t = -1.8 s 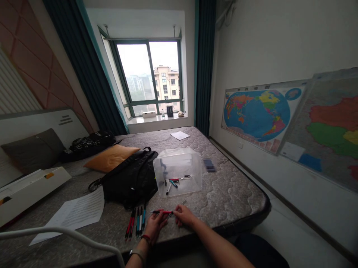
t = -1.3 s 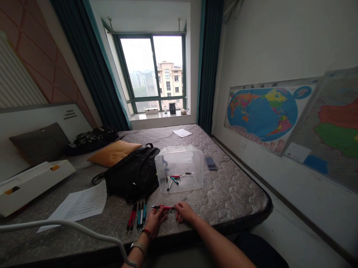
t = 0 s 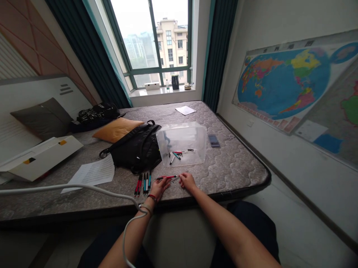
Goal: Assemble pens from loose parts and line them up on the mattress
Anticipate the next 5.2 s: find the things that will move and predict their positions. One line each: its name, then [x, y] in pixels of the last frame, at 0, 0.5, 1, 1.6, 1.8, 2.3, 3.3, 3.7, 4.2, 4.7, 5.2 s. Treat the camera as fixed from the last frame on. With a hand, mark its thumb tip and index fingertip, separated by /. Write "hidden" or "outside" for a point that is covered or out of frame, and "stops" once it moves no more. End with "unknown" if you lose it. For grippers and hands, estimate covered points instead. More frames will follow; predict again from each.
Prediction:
red pen: [167, 177] [163, 179] [164, 181] [141, 185] hidden hidden hidden hidden [146, 181] stops
left hand: [166, 178]/[165, 177] [162, 176]/[163, 179] [166, 177]/[165, 180] [146, 181]/[140, 181] [145, 177]/[141, 177] [147, 200]/[145, 178] [159, 188]/[159, 178] [157, 188]/[156, 181] [161, 187]/[163, 178] [175, 185]/[177, 178] [172, 187]/[176, 179]
right hand: [180, 175]/[179, 178] [180, 177]/[179, 178] [180, 177]/[179, 179] [180, 177]/[179, 179] [180, 176]/[179, 178] [180, 177]/[179, 179] [181, 177]/[179, 179] [181, 177]/[180, 179] [180, 177]/[180, 179] [179, 178]/[179, 180] [179, 164]/[179, 165]

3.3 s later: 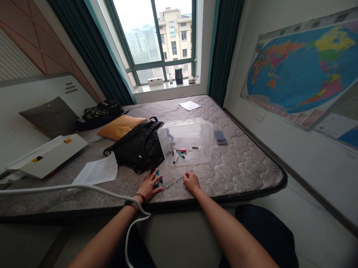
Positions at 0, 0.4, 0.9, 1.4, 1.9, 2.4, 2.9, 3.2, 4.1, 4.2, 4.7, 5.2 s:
left hand: [162, 188]/[162, 177] [160, 188]/[159, 180] [164, 187]/[166, 178] [179, 185]/[181, 177] [176, 187]/[179, 178] stops
right hand: [185, 176]/[183, 179] [185, 176]/[183, 179] [184, 176]/[184, 179] [183, 177]/[182, 180] [183, 163]/[183, 164] [175, 153]/[174, 152] [172, 149]/[174, 149] [190, 144]/[192, 145] [185, 149]/[183, 150] [185, 148]/[183, 149] [184, 150]/[184, 150] [180, 150]/[181, 150]

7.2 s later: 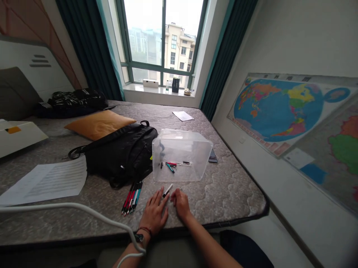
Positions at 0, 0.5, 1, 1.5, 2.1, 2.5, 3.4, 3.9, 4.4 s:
right hand: [177, 190]/[172, 198] [183, 168]/[184, 166] [176, 165]/[174, 164] [175, 160]/[174, 161] [173, 164]/[172, 163] [175, 164]/[174, 164] [171, 185]/[172, 187] [173, 186]/[171, 187] [171, 190]/[169, 187]

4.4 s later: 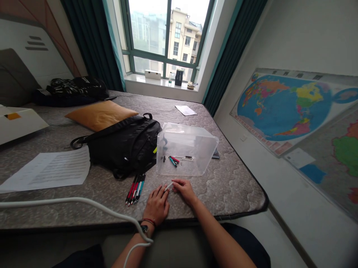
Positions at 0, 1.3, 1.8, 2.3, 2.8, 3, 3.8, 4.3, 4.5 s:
thin pen refill: hidden hidden [175, 177] [173, 179] [169, 183] [169, 184] hidden hidden hidden

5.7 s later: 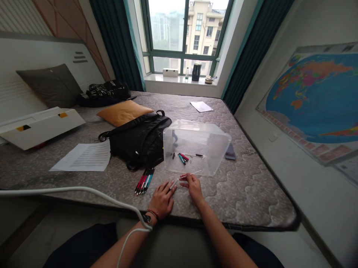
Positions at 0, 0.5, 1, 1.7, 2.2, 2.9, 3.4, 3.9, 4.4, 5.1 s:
white pen barrel with black grip: [172, 186] [173, 186] [173, 188] [170, 189] [174, 189] [175, 184] [156, 193] [155, 198] [153, 191] hidden
white pen upper barrel: [183, 181] [181, 183] [177, 185] [171, 189] [176, 188] [175, 181] [151, 183] [147, 190] hidden hidden
left hand: [171, 198]/[178, 187] [171, 199]/[179, 187] [172, 198]/[179, 187] [171, 198]/[179, 188] [171, 200]/[173, 194] [174, 185]/[175, 183] [160, 182]/[164, 178] [157, 189]/[160, 186] [158, 181]/[161, 180] [161, 181]/[164, 180]
right hand: [188, 174]/[183, 177] [184, 177]/[180, 179] [178, 182]/[174, 181] [172, 189]/[173, 192] [174, 190]/[176, 194] [178, 188]/[178, 194] [177, 187]/[178, 192] [175, 185]/[178, 190] [192, 164]/[191, 160] [199, 157]/[197, 157]

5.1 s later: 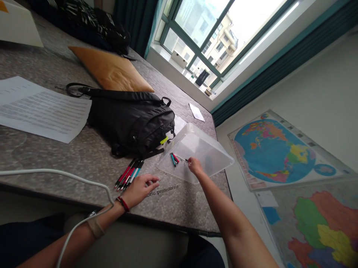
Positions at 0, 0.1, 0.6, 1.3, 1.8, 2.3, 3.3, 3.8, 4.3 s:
right hand: [190, 164]/[187, 162] [185, 163]/[182, 161] [188, 164]/[188, 163] [175, 163]/[175, 163] [182, 161]/[182, 162] unknown

